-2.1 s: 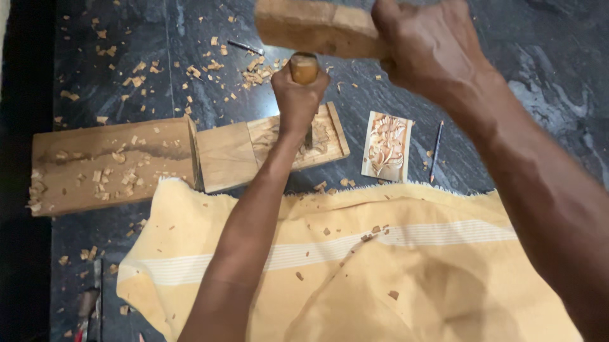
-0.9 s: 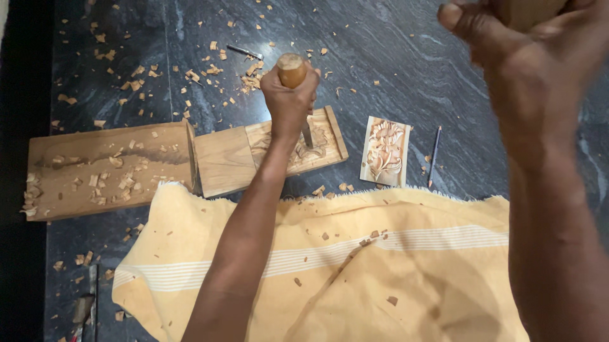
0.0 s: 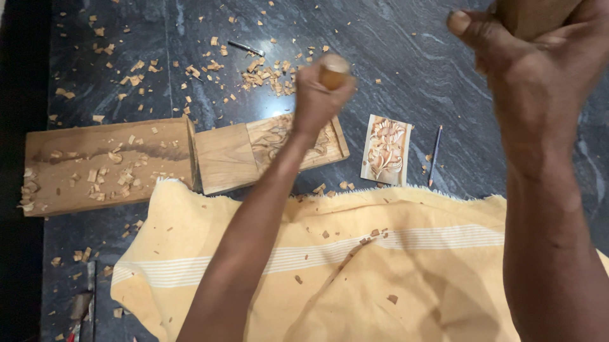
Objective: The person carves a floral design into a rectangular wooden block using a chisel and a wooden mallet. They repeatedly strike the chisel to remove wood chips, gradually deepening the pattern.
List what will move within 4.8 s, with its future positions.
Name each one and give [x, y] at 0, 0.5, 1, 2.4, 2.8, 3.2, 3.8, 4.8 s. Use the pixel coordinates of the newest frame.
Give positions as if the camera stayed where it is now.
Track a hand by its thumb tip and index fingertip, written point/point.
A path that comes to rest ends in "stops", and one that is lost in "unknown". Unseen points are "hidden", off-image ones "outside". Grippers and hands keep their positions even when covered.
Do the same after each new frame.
wooden-handled chisel: [327, 87] [297, 96] [308, 88] [305, 107] [312, 121] [330, 117] [334, 119] [316, 122]
wooden club mallet: [538, 15] [535, 16] [413, 17] [512, 97] [489, 150] [500, 136] [507, 104] [459, 170]
left hand: [351, 73]/[348, 68] [315, 74]/[314, 75] [327, 76]/[323, 75] [328, 63]/[321, 77] [338, 93]/[330, 100] [363, 102]/[351, 109] [370, 108]/[358, 113] [350, 98]/[337, 93]
right hand: [466, 25]/[492, 36] [463, 36]/[493, 28] [409, 50]/[418, 17] [456, 153]/[492, 128] [438, 186]/[462, 179] [442, 178]/[469, 169] [439, 157]/[481, 133] [428, 208]/[451, 194]

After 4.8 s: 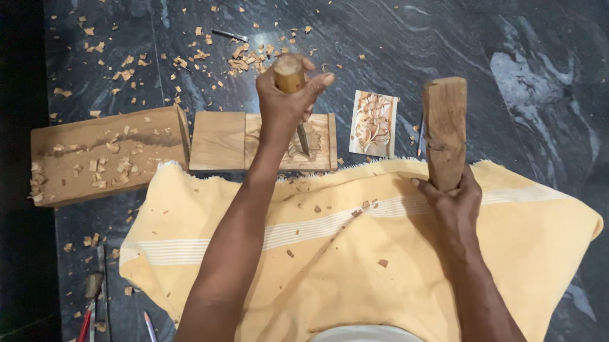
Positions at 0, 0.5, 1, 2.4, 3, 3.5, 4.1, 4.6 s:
wooden-handled chisel: [295, 99] [307, 110] [316, 111] [336, 111] [300, 100] [297, 106] [321, 109] [322, 110]
wooden club mallet: [445, 139] [452, 125] [533, 89] [374, 78] [445, 110] [428, 123] [463, 69] [352, 72]
left hand: [325, 71]/[313, 68] [338, 92]/[328, 94] [349, 99]/[336, 100] [355, 108]/[354, 99] [320, 82]/[311, 74] [315, 83]/[308, 82] [337, 99]/[334, 92] [339, 103]/[334, 94]
right hand: [417, 179]/[439, 164] [417, 170]/[444, 153] [454, 134]/[495, 122] [421, 108]/[432, 80] [418, 158]/[444, 139] [407, 166]/[430, 152] [411, 114]/[448, 79] [409, 85]/[415, 60]

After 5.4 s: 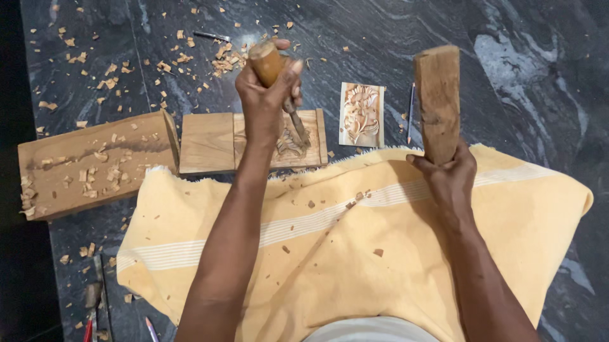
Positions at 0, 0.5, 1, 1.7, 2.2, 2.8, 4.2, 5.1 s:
wooden-handled chisel: [281, 91] [289, 101] [301, 101] [301, 101] [275, 90] [293, 102] [215, 145] [286, 77]
wooden club mallet: [439, 109] [440, 105] [454, 68] [345, 47] [453, 61] [518, 55] [332, 89] [528, 130]
left hand: [296, 61]/[288, 48] [303, 81]/[302, 78] [321, 87]/[318, 82] [322, 91]/[318, 84] [286, 60]/[284, 62] [312, 83]/[310, 86] [250, 135]/[247, 128] [313, 60]/[288, 11]
right hand: [410, 157]/[432, 137] [410, 152]/[433, 134] [410, 126]/[443, 92] [390, 88]/[401, 65] [414, 116]/[450, 89] [432, 90]/[481, 66] [319, 129]/[334, 121] [486, 161]/[485, 164]

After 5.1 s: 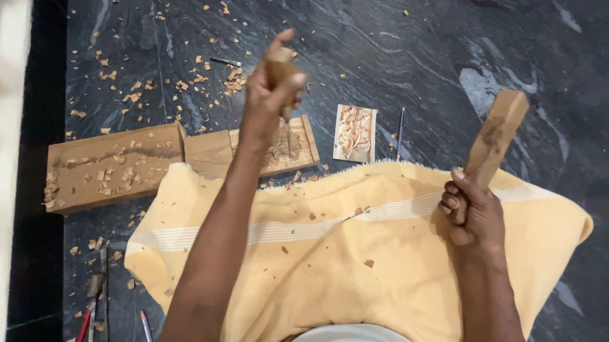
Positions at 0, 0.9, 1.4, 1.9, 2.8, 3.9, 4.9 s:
wooden-handled chisel: [284, 93] [265, 105] [267, 105] [281, 110] [294, 109] [366, 153] [359, 156]
wooden club mallet: [492, 149] [419, 156] [419, 155] [453, 64] [325, 45] [494, 149] [485, 154]
left hand: [306, 80]/[288, 42] [262, 67]/[273, 75] [264, 72]/[275, 77] [300, 93]/[299, 89] [311, 101]/[308, 95] [393, 156]/[396, 134] [386, 152]/[391, 141]
right hand: [458, 175]/[459, 179] [399, 183]/[406, 188] [399, 183]/[406, 190] [399, 117]/[420, 106] [343, 77]/[354, 53] [443, 178]/[461, 177] [415, 180]/[424, 183]

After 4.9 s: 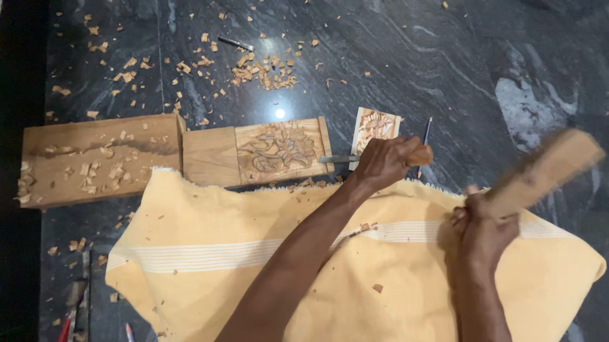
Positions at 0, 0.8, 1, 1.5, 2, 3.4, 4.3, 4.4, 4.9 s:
wooden-handled chisel: [381, 157] [380, 140] [337, 117] [386, 157] [382, 154] [380, 155] [399, 160] [393, 156] [386, 149]
wooden club mallet: [536, 178] [462, 162] [466, 163] [477, 175] [452, 166] [489, 167] [496, 171] [494, 172] [554, 166]
left hand: [412, 155]/[419, 144] [402, 134]/[403, 114] [382, 118]/[372, 83] [428, 164]/[418, 147] [412, 155]/[415, 134] [405, 156]/[408, 147] [437, 174]/[439, 148] [433, 168]/[429, 149] [420, 152]/[413, 140]
right hand: [447, 196]/[457, 200] [421, 192]/[437, 188] [427, 186]/[433, 191] [450, 189]/[450, 195] [430, 200]/[446, 195] [439, 191]/[450, 194] [449, 190]/[457, 194] [450, 192]/[458, 196] [484, 191]/[500, 198]

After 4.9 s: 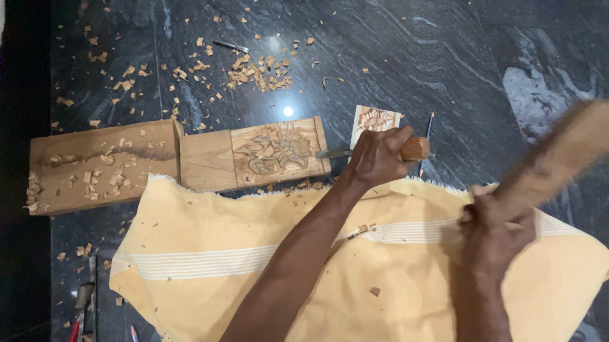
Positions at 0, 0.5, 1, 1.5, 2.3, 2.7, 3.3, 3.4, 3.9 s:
wooden-handled chisel: [379, 151] [378, 147] [375, 148] [381, 144] [377, 137] [375, 135] stops
wooden club mallet: [550, 161] [563, 176] [458, 158] [512, 164] [507, 165] [506, 164] [500, 163] [529, 161] [550, 136]
left hand: [413, 152]/[405, 141] [402, 150]/[405, 137] [400, 150]/[403, 134] [409, 144]/[410, 132] [408, 138]/[408, 119] [404, 134]/[402, 112] [403, 137]/[404, 121] [402, 135]/[403, 122] [396, 131]/[401, 119]
right hand: [479, 191]/[496, 197] [469, 185]/[479, 189] [423, 192]/[443, 183] [455, 191]/[468, 195] [452, 192]/[465, 196] [450, 194]/[466, 196] [449, 194]/[464, 197] [471, 191]/[491, 193] [464, 156]/[478, 160]

